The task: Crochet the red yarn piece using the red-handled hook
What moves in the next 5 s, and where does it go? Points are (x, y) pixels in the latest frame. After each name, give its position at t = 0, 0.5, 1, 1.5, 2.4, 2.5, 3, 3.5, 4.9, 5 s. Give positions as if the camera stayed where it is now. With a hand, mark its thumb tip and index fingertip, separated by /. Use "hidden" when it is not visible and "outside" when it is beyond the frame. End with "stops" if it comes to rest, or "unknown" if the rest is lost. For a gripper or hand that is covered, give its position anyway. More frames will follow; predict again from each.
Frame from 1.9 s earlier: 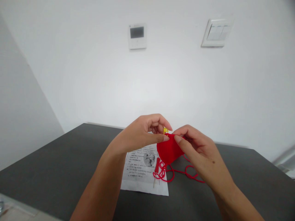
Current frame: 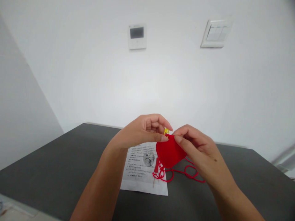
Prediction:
left hand: (170, 141)/(170, 132) (170, 141)/(170, 132) (170, 140)/(170, 132) (169, 140)/(169, 132) (170, 140)/(169, 132) (170, 140)/(169, 132) (167, 137)/(168, 129) (165, 134)/(166, 128) stops

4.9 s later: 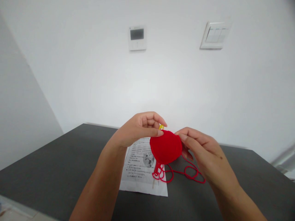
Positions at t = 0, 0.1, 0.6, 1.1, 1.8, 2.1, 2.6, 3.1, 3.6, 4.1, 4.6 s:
red crochet piece with yellow stitch marker: (166, 147) (166, 147) (165, 147) (165, 146) (167, 145) (168, 145) (168, 147) (166, 153) (164, 152) (166, 147) (165, 147)
left hand: (164, 134)/(164, 127) (164, 133)/(164, 128) (164, 134)/(164, 128) (163, 133)/(164, 128) (165, 135)/(164, 129) (165, 134)/(164, 128) (165, 133)/(166, 128) (171, 138)/(168, 138) (169, 136)/(164, 137) (166, 135)/(166, 132) (164, 136)/(165, 129)
right hand: (176, 133)/(173, 145) (176, 134)/(173, 145) (174, 135)/(171, 143) (175, 135)/(171, 144) (174, 136)/(173, 142) (177, 133)/(173, 142) (176, 134)/(172, 143) (176, 135)/(175, 148) (178, 131)/(173, 131) (175, 136)/(174, 140) (173, 137)/(164, 141)

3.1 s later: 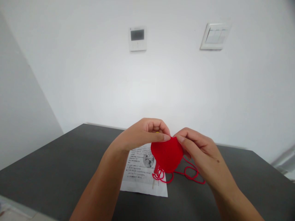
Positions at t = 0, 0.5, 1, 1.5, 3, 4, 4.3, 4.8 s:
red crochet piece with yellow stitch marker: (167, 153) (165, 152) (167, 148) (166, 147) (168, 149) stops
left hand: (172, 139)/(169, 139) (170, 137)/(165, 138) (167, 136)/(167, 133) (165, 137)/(166, 130) (167, 138)/(167, 130) (168, 139)/(168, 130) stops
right hand: (176, 136)/(175, 149) (179, 132)/(174, 132) (176, 137)/(175, 141) (174, 138)/(165, 142) (175, 139)/(170, 146) (175, 138)/(172, 147) stops

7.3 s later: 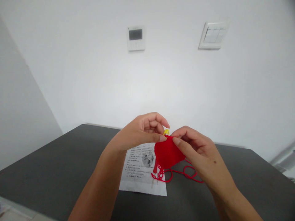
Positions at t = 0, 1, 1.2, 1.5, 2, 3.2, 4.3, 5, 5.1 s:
red crochet piece with yellow stitch marker: (169, 152) (166, 149) (166, 148) (165, 147) (165, 145) (165, 146) stops
left hand: (168, 140)/(167, 130) (166, 139)/(168, 129) (165, 138)/(168, 129) (165, 136)/(165, 126) (168, 135)/(164, 132) (168, 136)/(163, 132) stops

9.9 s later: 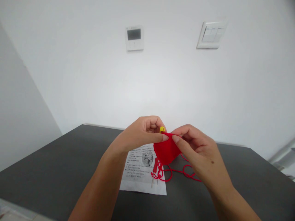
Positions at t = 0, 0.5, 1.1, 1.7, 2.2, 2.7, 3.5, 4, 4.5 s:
red crochet piece with yellow stitch marker: (167, 149) (167, 148) (168, 150) (169, 150) (169, 150) (170, 151) (171, 153) stops

